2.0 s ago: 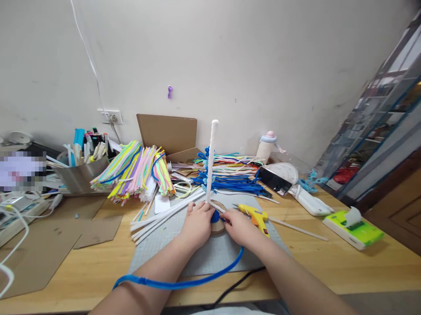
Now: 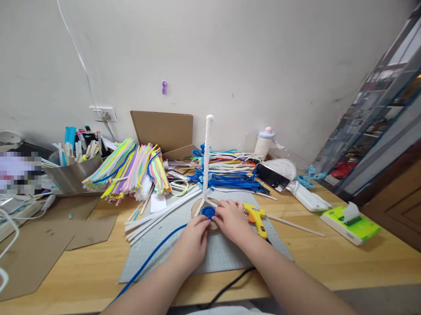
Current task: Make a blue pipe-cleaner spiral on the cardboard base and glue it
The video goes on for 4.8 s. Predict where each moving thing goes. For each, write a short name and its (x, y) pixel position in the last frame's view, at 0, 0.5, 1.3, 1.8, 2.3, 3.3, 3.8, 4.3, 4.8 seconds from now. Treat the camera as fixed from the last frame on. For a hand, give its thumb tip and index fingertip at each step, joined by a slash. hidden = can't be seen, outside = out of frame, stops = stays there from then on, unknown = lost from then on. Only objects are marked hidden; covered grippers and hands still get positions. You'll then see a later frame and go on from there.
left hand: (206, 231)/(216, 223) (213, 242)/(215, 221) (217, 246)/(215, 221) (218, 246)/(214, 220) (220, 251)/(214, 221) (217, 249)/(216, 224) (215, 247)/(215, 222) stops
right hand: (214, 217)/(217, 219) (216, 216)/(216, 219) (234, 187)/(224, 190) (209, 214)/(203, 214) (219, 198)/(216, 200) (209, 217)/(207, 222) (241, 187)/(239, 195) (222, 197)/(225, 206) (206, 215)/(205, 220)

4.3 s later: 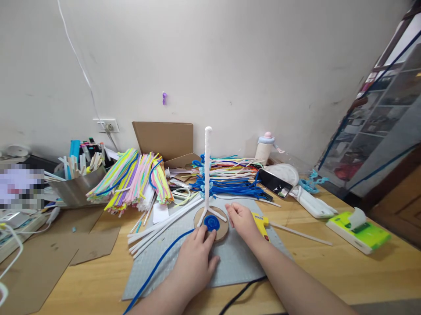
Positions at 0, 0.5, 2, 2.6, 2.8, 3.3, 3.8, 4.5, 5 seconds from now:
left hand: (216, 259)/(217, 233) (216, 260)/(218, 236) (216, 258)/(218, 233) (212, 253)/(218, 228) (208, 248)/(213, 230) (203, 252)/(211, 230) (203, 251)/(211, 230) (201, 247)/(212, 229) (200, 248)/(210, 230)
right hand: (224, 208)/(228, 217) (209, 226)/(208, 231) (225, 217)/(215, 202) (206, 247)/(204, 219) (205, 247)/(203, 221) (205, 253)/(203, 221) (204, 253)/(203, 221) (205, 253)/(203, 221) (205, 258)/(203, 220)

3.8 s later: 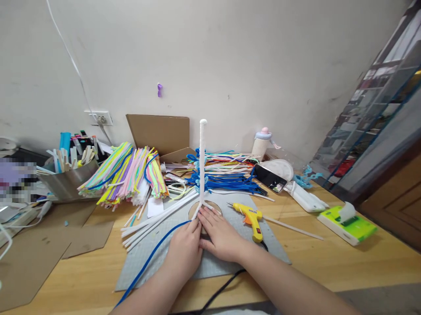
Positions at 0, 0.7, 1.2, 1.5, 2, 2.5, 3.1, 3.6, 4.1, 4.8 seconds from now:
long blue pipe cleaner with spiral end: (160, 242) (159, 245) (160, 243) (160, 245) (160, 243) (160, 241) (169, 231) (167, 231) (164, 234) (162, 241)
right hand: (198, 245)/(197, 215) (198, 245)/(197, 214) (198, 250)/(198, 214) (199, 250)/(198, 215) (221, 224)/(216, 197) (218, 234)/(210, 206) (224, 239)/(210, 216) (222, 226)/(210, 225) (222, 220)/(214, 226) (203, 230)/(197, 214)

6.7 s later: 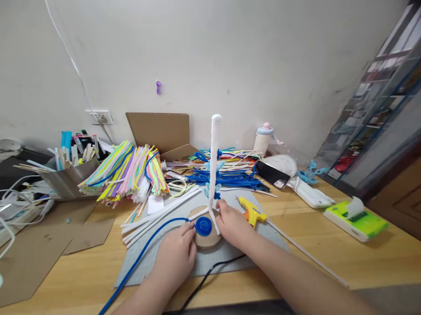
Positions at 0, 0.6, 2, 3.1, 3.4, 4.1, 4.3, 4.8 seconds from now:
long blue pipe cleaner with spiral end: (153, 235) (151, 232) (144, 245) (144, 242) (143, 243) (138, 248) stops
round cardboard base with white stem: (209, 219) (208, 221) (210, 231) (207, 229) (206, 229) (204, 224) stops
yellow hot glue gun: (253, 213) (253, 213) (253, 214) (294, 228) (255, 233) (222, 230) stops
left hand: (191, 240)/(199, 231) (192, 253)/(197, 235) (182, 252)/(196, 236) (187, 253)/(196, 237) (188, 253)/(197, 238) stops
right hand: (220, 215)/(215, 208) (199, 257)/(192, 232) (242, 232)/(242, 243) (284, 219)/(279, 240) (239, 240)/(237, 248) (207, 237)/(204, 234) stops

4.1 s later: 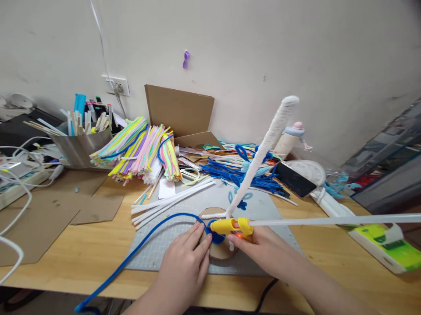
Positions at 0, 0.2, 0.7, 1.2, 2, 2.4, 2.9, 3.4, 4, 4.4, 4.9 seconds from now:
yellow hot glue gun: (234, 227) (234, 228) (233, 227) (235, 224) (248, 227) (256, 238) (257, 238) (256, 242) (254, 251) (250, 252) (249, 258)
left hand: (205, 251)/(214, 237) (205, 251)/(214, 237) (204, 250)/(213, 236) (204, 250)/(214, 236) (205, 250)/(214, 236) (205, 250)/(213, 236) (205, 251)/(213, 237) (203, 250)/(212, 236) (191, 253)/(210, 236) stops
right hand: (230, 236)/(222, 231) (228, 237)/(220, 228) (229, 235)/(222, 228) (232, 230)/(225, 227) (243, 233)/(243, 236) (251, 246)/(247, 246) (252, 245)/(249, 245) (252, 249)/(247, 248) (249, 259)/(247, 260) (247, 262)/(243, 261) (247, 266)/(252, 273)

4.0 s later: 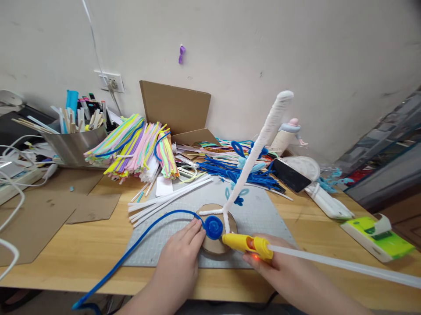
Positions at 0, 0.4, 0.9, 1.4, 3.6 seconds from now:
long blue pipe cleaner with spiral end: (147, 230) (147, 230) (147, 230) (148, 230) (150, 255)
yellow hot glue gun: (249, 245) (246, 246) (245, 251) (246, 244) (278, 218)
left hand: (188, 249)/(207, 232) (190, 249)/(207, 232) (190, 250)/(207, 232) (187, 244)/(207, 231) (199, 238)/(208, 227)
right hand: (245, 253)/(243, 254) (243, 256)/(239, 255) (243, 259)/(248, 266) (241, 253)/(243, 257) (182, 236)/(177, 237)

